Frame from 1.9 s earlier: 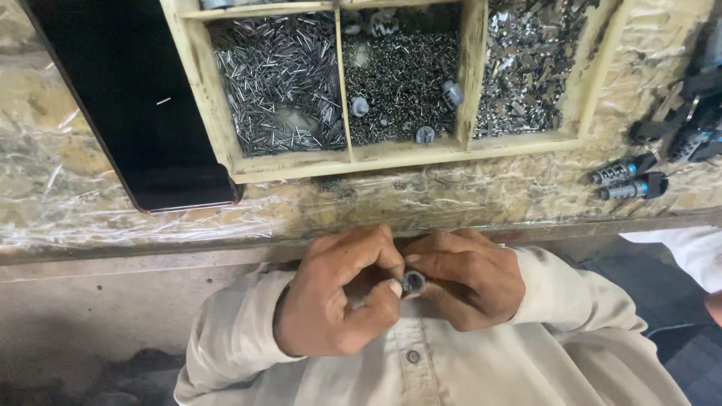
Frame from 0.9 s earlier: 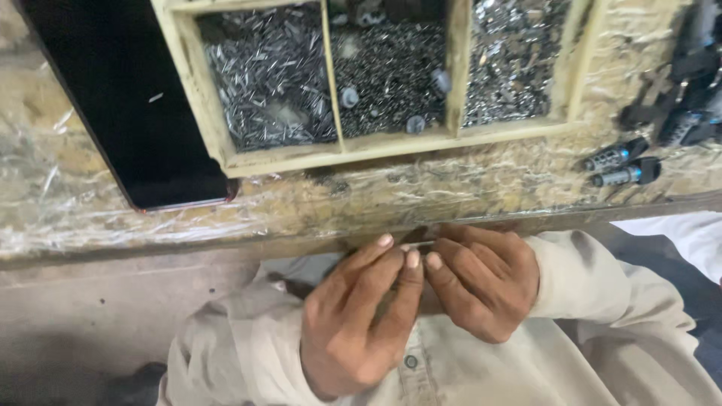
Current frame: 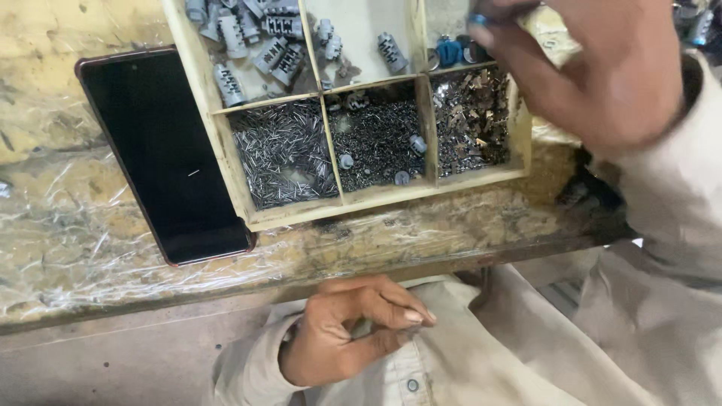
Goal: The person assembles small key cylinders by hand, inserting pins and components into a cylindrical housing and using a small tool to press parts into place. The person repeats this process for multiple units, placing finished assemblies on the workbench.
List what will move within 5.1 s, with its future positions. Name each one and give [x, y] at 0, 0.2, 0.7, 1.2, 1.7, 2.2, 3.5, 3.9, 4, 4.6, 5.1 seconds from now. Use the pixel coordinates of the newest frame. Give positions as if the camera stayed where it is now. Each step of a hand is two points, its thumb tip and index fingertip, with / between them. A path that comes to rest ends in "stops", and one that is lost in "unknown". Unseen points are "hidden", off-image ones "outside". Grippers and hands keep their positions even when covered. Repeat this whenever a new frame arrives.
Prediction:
grey cylinder housing: hidden [384, 279] [400, 304] [416, 328] [374, 311] [393, 295] hidden hidden hidden hidden hidden
blue cylinder cap: [479, 20] [435, 271] [399, 284] [431, 331] [378, 308] [396, 290] hidden hidden hidden hidden hidden
left hand: [404, 334]/[404, 322] [391, 290]/[381, 286] [383, 286]/[375, 260] [434, 341]/[430, 305] [384, 311]/[381, 291] [396, 294]/[397, 277] [387, 291]/[384, 267] [399, 306]/[322, 224] [399, 302]/[338, 227] [394, 296]/[364, 243] [414, 342]/[415, 324]
right hand: [455, 51]/[451, 28] [452, 275]/[431, 256] [405, 292]/[408, 262] [434, 347]/[457, 334] [627, 179]/[654, 141] [611, 185]/[618, 172] [421, 305]/[413, 281] [453, 74]/[428, 47] [491, 110]/[471, 82] [523, 166]/[516, 149] [426, 331]/[422, 328]

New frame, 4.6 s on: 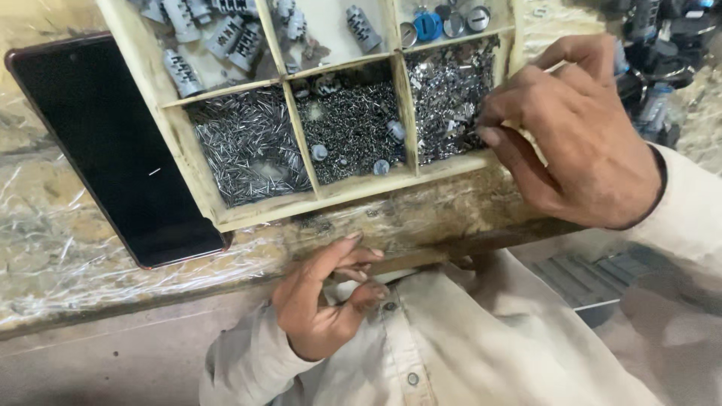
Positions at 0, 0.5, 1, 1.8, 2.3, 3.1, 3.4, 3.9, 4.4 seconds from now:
small metal shutter plate: hidden hidden [371, 327] [378, 308] [374, 309] [368, 310] [376, 304] stops
left hand: [381, 286]/[347, 234] [402, 334]/[402, 315] [362, 341]/[355, 328] [372, 307]/[369, 295] [353, 321]/[357, 321] [359, 306]/[362, 296] [370, 302]/[369, 295] [367, 300]/[368, 289] [369, 299]/[369, 289]
right hand: [513, 147]/[505, 129] [412, 323]/[408, 321] [392, 270]/[384, 221] [422, 252]/[412, 234] [446, 239]/[452, 232] [451, 245]/[454, 237] [437, 250]/[441, 240] [436, 245]/[445, 220] [449, 252]/[427, 227]

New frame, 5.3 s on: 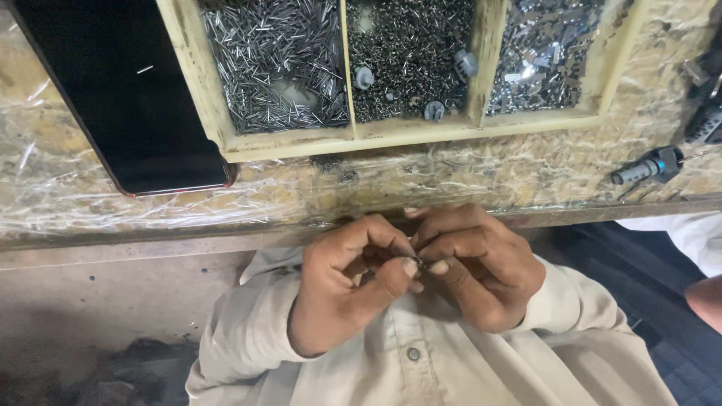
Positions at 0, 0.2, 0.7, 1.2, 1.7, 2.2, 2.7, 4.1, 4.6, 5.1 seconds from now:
grey cylinder housing: hidden hidden hidden outside outside outside outside hidden [438, 181] [415, 255]
small metal shutter plate: [416, 263] [418, 264] hidden hidden hidden hidden [399, 243] [400, 236] [393, 245] [397, 270]
left hand: [406, 267]/[402, 261] [410, 269]/[408, 261] [384, 266]/[384, 255] [391, 251]/[390, 238] [375, 215]/[379, 215] [353, 242]/[360, 231] [389, 241]/[391, 234] [389, 233]/[391, 226] [387, 246]/[388, 238] [383, 264]/[388, 260]
right hand: [448, 257]/[444, 251] [457, 261]/[454, 258] [340, 156]/[309, 129] [343, 117]/[311, 87] [358, 115]/[339, 82] [388, 263]/[411, 227] [403, 235]/[432, 234] outside [419, 171]/[406, 123] [423, 273]/[435, 226]

